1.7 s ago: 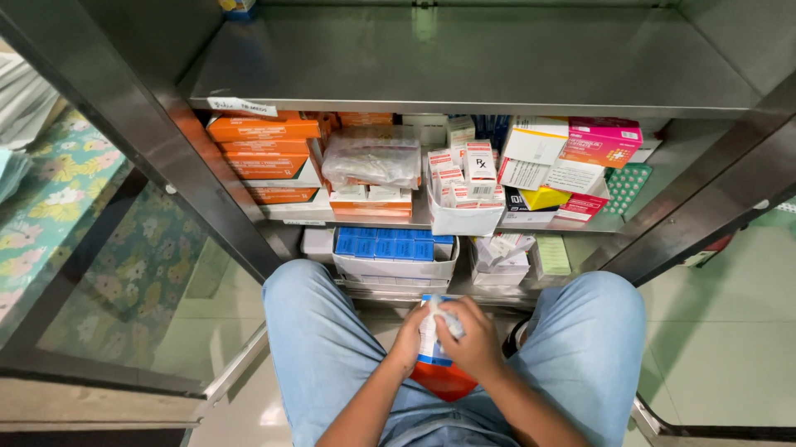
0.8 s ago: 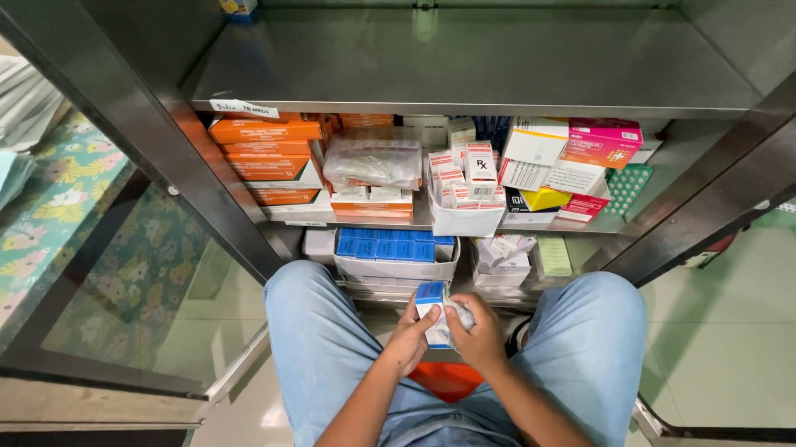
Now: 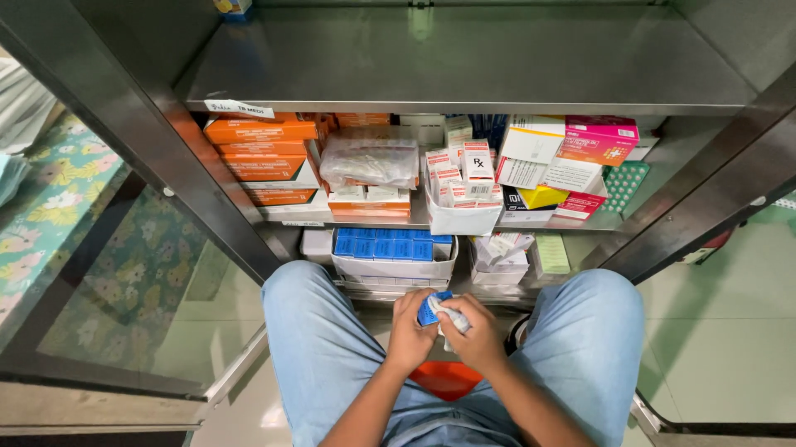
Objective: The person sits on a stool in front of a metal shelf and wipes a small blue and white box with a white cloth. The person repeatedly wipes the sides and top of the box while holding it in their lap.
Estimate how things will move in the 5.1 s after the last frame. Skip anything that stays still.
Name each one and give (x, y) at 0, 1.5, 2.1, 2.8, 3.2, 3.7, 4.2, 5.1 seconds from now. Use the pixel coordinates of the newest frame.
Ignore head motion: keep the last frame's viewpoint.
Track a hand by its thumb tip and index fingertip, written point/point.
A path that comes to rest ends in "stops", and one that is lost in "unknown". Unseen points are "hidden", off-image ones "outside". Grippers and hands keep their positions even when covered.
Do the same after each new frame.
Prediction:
small blue and white box: (430, 312) (429, 315) (429, 308) (426, 309) (423, 299) (417, 301) (413, 301) (438, 320)
crumpled white cloth: (451, 318) (448, 314) (444, 321) (443, 318) (442, 321) (446, 328) (443, 333) (461, 314)
left hand: (438, 323)/(436, 294) (431, 325)/(436, 295) (432, 321)/(431, 291) (433, 322)/(431, 290) (429, 314)/(418, 282) (402, 286)/(414, 286) (397, 282)/(426, 292) (425, 293)/(444, 307)

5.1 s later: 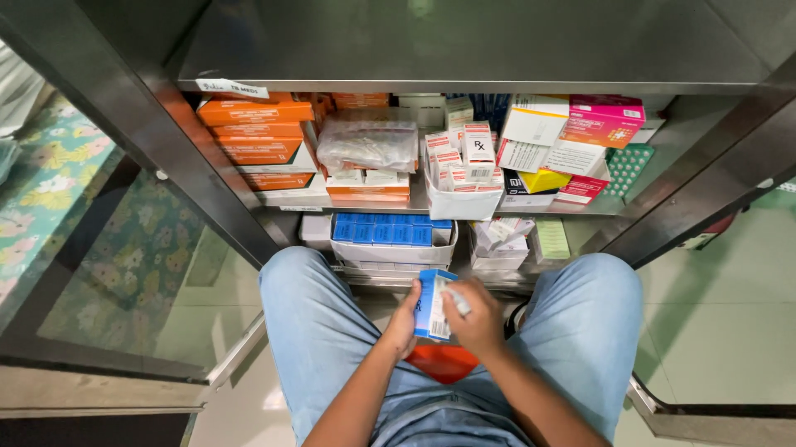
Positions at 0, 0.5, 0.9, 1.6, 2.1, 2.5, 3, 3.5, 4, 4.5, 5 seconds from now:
small blue and white box: (434, 305) (430, 302) (412, 285) (411, 291) (430, 297) (428, 296) (430, 300) (429, 298) (428, 300) (433, 304) (441, 303)
crumpled white cloth: (456, 299) (453, 299) (414, 321) (439, 309) (448, 303) (442, 318) (445, 315) (444, 312) (442, 315) (461, 296) (467, 293)
left hand: (420, 278)/(440, 292) (427, 277)/(433, 275) (400, 273)/(414, 284) (400, 275)/(420, 283) (419, 284)/(437, 295) (416, 286)/(433, 298) (429, 284)/(439, 297) (422, 279)/(439, 294) (420, 281)/(438, 295) (437, 290)/(443, 289) (450, 323)/(443, 292)
right hand: (445, 293)/(446, 290) (441, 295)/(442, 291) (414, 323)/(411, 314) (433, 303)/(430, 295) (440, 298)/(441, 290) (429, 309)/(429, 302) (433, 306)/(433, 299) (433, 305)/(433, 299) (430, 308)/(431, 303) (450, 288)/(454, 282) (452, 286)/(454, 281)

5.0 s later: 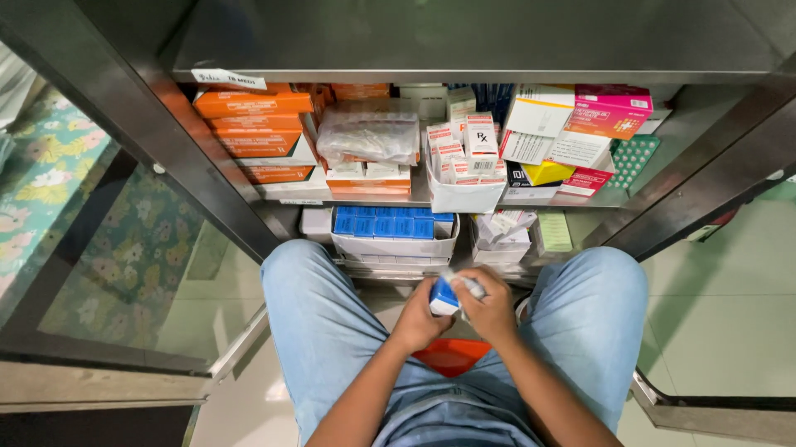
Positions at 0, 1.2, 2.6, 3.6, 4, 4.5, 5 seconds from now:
small blue and white box: (443, 298) (440, 297) (442, 300) (441, 301) (432, 292) (437, 307) (419, 293)
crumpled white cloth: (469, 288) (463, 289) (458, 296) (458, 297) (472, 285) (470, 282) (439, 314)
left hand: (451, 318)/(444, 287) (446, 319)/(438, 283) (448, 322)/(442, 283) (449, 325)/(442, 295) (439, 301)/(434, 277) (434, 286)/(447, 288) (410, 276)/(428, 284)
right hand: (454, 281)/(456, 276) (450, 282)/(453, 279) (451, 285)/(452, 283) (448, 290)/(449, 286) (464, 276)/(464, 272) (461, 276)/(463, 272) (429, 307)/(428, 303)

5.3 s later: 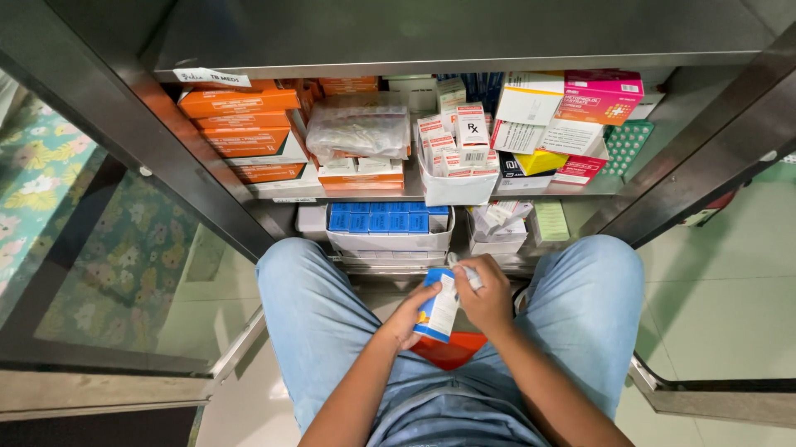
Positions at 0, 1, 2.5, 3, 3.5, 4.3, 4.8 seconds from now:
small blue and white box: (437, 304) (412, 283) (424, 291) (407, 283) (416, 291) (429, 296) (427, 296)
crumpled white cloth: (468, 276) (430, 311) (443, 294) (429, 311) (438, 307) (458, 283) (451, 282)
left hand: (441, 287)/(446, 282) (398, 269)/(418, 273) (418, 270)/(434, 276) (399, 263)/(414, 268) (404, 269)/(423, 276) (427, 274)/(439, 283) (421, 270)/(436, 279)
right hand: (456, 269)/(457, 266) (421, 304)/(419, 300) (434, 291)/(432, 285) (420, 302)/(420, 298) (426, 297)/(426, 293) (446, 277)/(447, 271) (443, 281)/(443, 274)

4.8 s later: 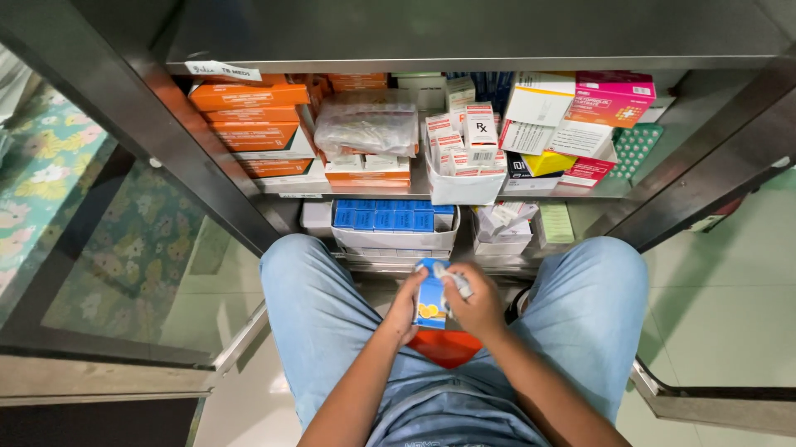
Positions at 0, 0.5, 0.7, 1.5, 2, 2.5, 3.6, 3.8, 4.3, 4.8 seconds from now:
crumpled white cloth: (455, 282) (464, 283) (442, 302) (454, 285) (437, 307) (468, 281) (452, 296) (456, 289) stops
left hand: (425, 270)/(439, 279) (426, 265)/(440, 277) (405, 262)/(427, 274) (430, 274)/(442, 282) (419, 269)/(435, 274) (458, 301)/(447, 279) (442, 303)/(439, 276) stops
right hand: (447, 281)/(448, 274) (454, 277)/(455, 270) (435, 296)/(436, 288) (444, 281)/(446, 273) (428, 303)/(428, 296) (459, 271)/(461, 268) (441, 289)/(442, 285) (448, 283)/(450, 278) stops

